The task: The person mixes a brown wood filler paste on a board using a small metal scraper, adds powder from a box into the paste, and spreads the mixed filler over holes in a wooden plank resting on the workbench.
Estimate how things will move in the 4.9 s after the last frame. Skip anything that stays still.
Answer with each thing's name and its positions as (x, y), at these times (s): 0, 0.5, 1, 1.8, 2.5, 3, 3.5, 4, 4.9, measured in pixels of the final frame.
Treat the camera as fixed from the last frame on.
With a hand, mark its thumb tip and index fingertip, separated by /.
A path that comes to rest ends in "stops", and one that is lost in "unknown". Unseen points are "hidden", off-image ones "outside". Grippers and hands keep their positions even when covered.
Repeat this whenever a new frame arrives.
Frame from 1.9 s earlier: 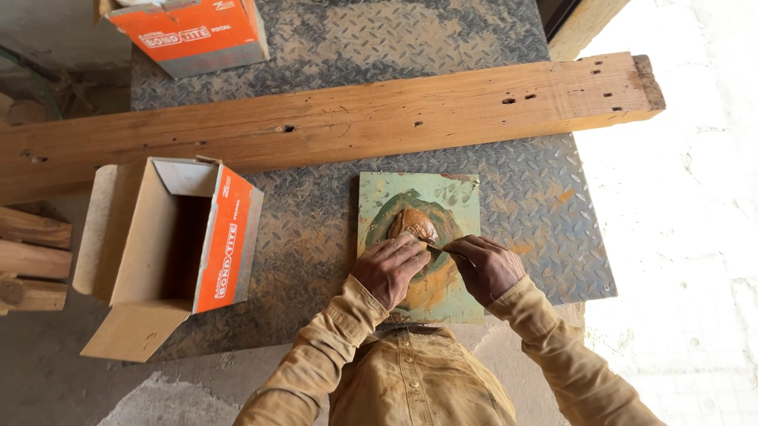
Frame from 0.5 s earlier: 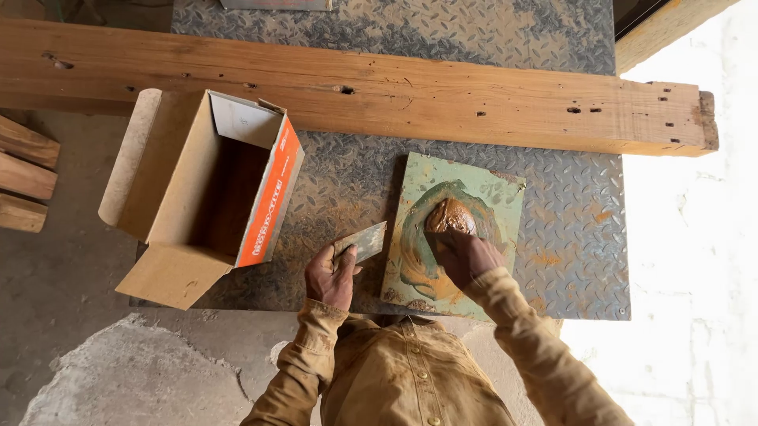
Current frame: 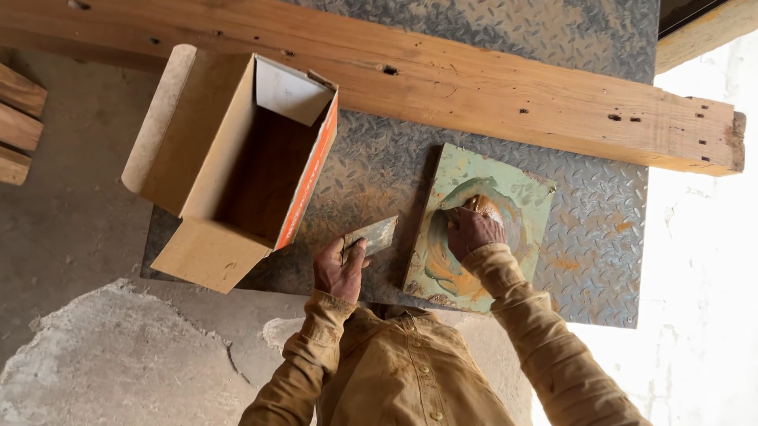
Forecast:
light grey metal scraper: (372, 237) (376, 230) (384, 235) (394, 234) (426, 246) (482, 285) (488, 278) (486, 257) hidden
dark metal scraper: (452, 217) (454, 266) (525, 250) (460, 264) (515, 275) (506, 267) (504, 281) (515, 301) (508, 258)
left hand: (362, 241)/(365, 234) (368, 235)/(369, 225) (375, 240)/(377, 232) (384, 236)/(388, 230) (412, 251)/(417, 246) (469, 305)/(484, 286) (476, 300)/(486, 286) (472, 278)/(486, 268) (478, 291)/(482, 281)
right hand: (454, 222)/(449, 219) (460, 267)/(449, 266) (526, 247)/(518, 242) (472, 261)/(457, 258) (531, 277)/(520, 275) (516, 274)/(509, 274) (511, 286)/(500, 278) (524, 319)/(523, 297) (526, 261)/(516, 253)

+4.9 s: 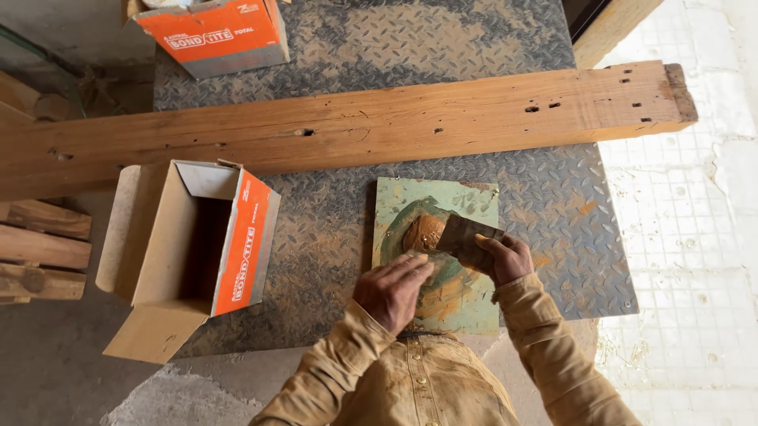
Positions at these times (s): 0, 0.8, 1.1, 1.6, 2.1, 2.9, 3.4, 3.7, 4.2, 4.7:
light grey metal scraper: hidden (436, 252) (432, 251) (432, 252) (432, 254) (426, 240) (416, 224) (417, 228) (420, 239) (439, 253)
dark metal scraper: (468, 240) (450, 237) (447, 235) (446, 245) (450, 237) (447, 244) (452, 254) (461, 236) (444, 242) (447, 234)
left hand: (422, 274)/(425, 265) (435, 274)/(440, 250) (430, 268)/(435, 246) (418, 251)/(420, 238) (416, 269)/(426, 254) (409, 258)/(426, 241) (400, 238)/(414, 227) (401, 245)/(413, 234) (407, 249)/(420, 240) (422, 273)/(435, 266)
right hand: (483, 236)/(476, 234) (461, 243)/(459, 245) (458, 244)/(454, 239) (458, 248)/(451, 242) (459, 245)/(459, 239) (452, 252)/(447, 241) (457, 265)/(451, 251) (473, 254)/(459, 235) (466, 259)/(450, 243) (461, 242)/(450, 231)

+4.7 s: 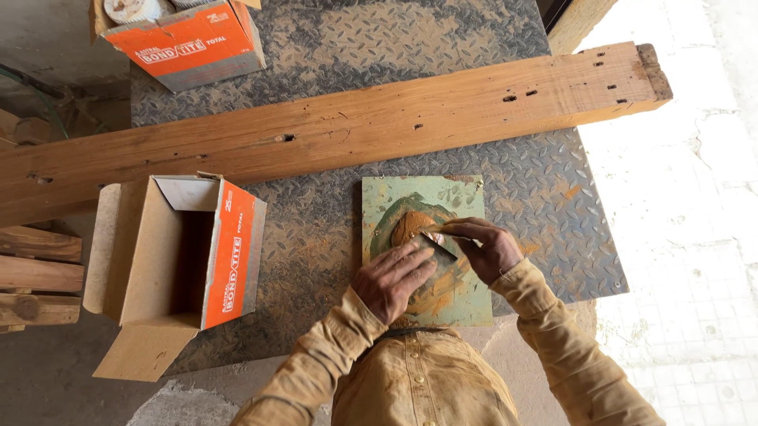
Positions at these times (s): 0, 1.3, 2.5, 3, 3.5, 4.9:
light grey metal scraper: (434, 251) (425, 239) (432, 246) (375, 254) (364, 255) (300, 152)
dark metal scraper: (441, 231) (442, 251) (458, 245) (478, 236) (503, 223) (471, 217)
left hand: (418, 272)/(430, 264) (406, 249)/(417, 238) (418, 260)/(426, 250) (368, 262)/(369, 250) (361, 258)/(360, 248) (310, 195)/(290, 198)
right hand: (456, 237)/(444, 227) (452, 265)/(446, 247) (478, 251)/(467, 246) (492, 226)/(488, 226) (489, 219)/(490, 218) (482, 219)/(483, 211)

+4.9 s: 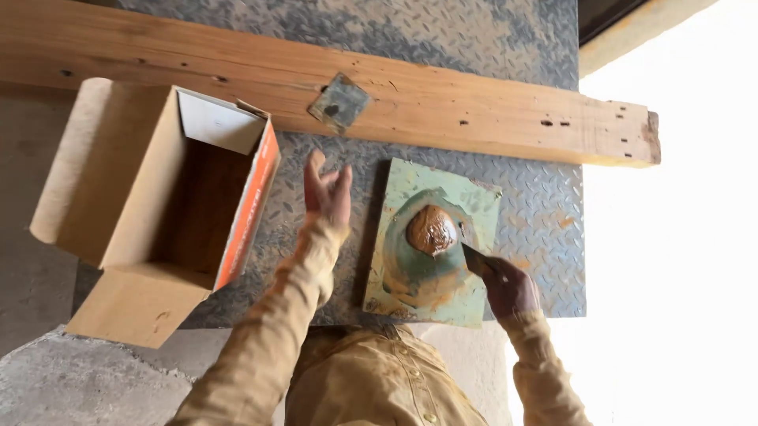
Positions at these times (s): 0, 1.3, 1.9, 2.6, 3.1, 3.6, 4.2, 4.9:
dark metal scraper: (477, 262) (438, 256) (446, 265) (446, 329) (468, 320) (455, 320) (439, 325) (425, 308)
open orange cardboard box of powder: (189, 195) (189, 195) (189, 195) (189, 195) (189, 195) (236, 195) (336, 189) outside
left hand: (350, 166)/(316, 152) (387, 325)/(372, 274) (388, 328)/(375, 273) (387, 330)/(384, 277) (271, 288)/(244, 269) (193, 233)/(210, 232) (210, 252)/(248, 250) outside
right hand: (489, 270)/(489, 261) (438, 254)/(434, 246) (459, 264)/(451, 255) (454, 345)/(444, 330) (489, 329)/(491, 322) (478, 326)/(480, 323) (467, 330)/(468, 326) unknown

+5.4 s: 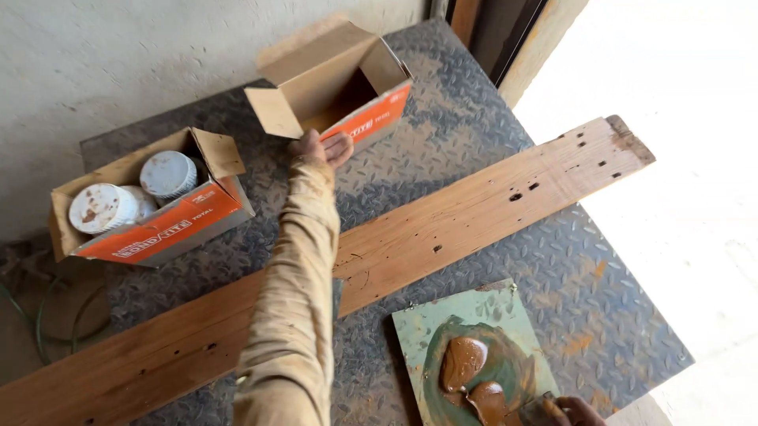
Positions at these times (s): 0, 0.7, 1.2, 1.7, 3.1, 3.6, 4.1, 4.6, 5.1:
dark metal scraper: (533, 413) (428, 119) stops
green mixing board: (476, 364) (476, 364) (463, 322) (459, 324) (506, 357) (473, 288) (439, 215) (403, 139) (394, 112)
open orange cardboard box of powder: (343, 97) (326, 23) stops
long wooden plank with holes: (349, 270) (337, 224) (339, 229) (340, 246) (364, 252) (368, 269) (355, 261) (372, 274) (371, 283)
left hand: (309, 129)/(324, 137) (310, 194)/(303, 194) (327, 201)/(313, 216) (328, 220)/(316, 223) (341, 224)/(320, 230) (347, 230)/(321, 249) (304, 213)/(284, 232) (303, 234)/(282, 252) (299, 226)/(289, 233)
right hand: (555, 408)/(557, 406) (566, 383)/(559, 382) (512, 397)/(505, 399) (506, 396)/(499, 402) outside unknown

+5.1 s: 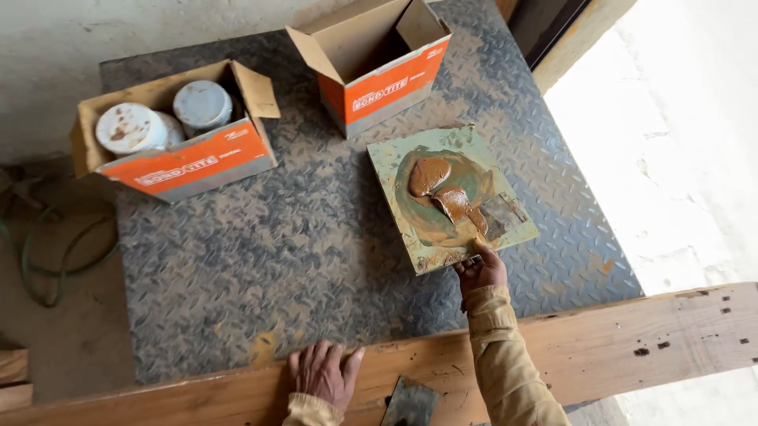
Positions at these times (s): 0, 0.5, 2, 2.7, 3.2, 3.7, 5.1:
green mixing board: (451, 198) (462, 221) stops
open orange cardboard box of powder: (381, 62) (381, 62) (377, 110) (376, 123) (374, 121) (364, 114) (365, 102)
long wooden plank with holes: (420, 379) (417, 385) (553, 376) stops
left hand: (360, 348)/(343, 347) (358, 350)/(343, 346) (384, 121)/(374, 133) (385, 158)/(362, 116) (370, 155)/(368, 144) (354, 128)/(357, 121) (452, 179)/(459, 174)
right hand: (481, 240)/(475, 238) (486, 251)/(478, 257) (540, 356)/(552, 336) (540, 365)/(550, 349) (540, 361)/(549, 348) (533, 366)/(542, 362) (551, 350)/(553, 341)

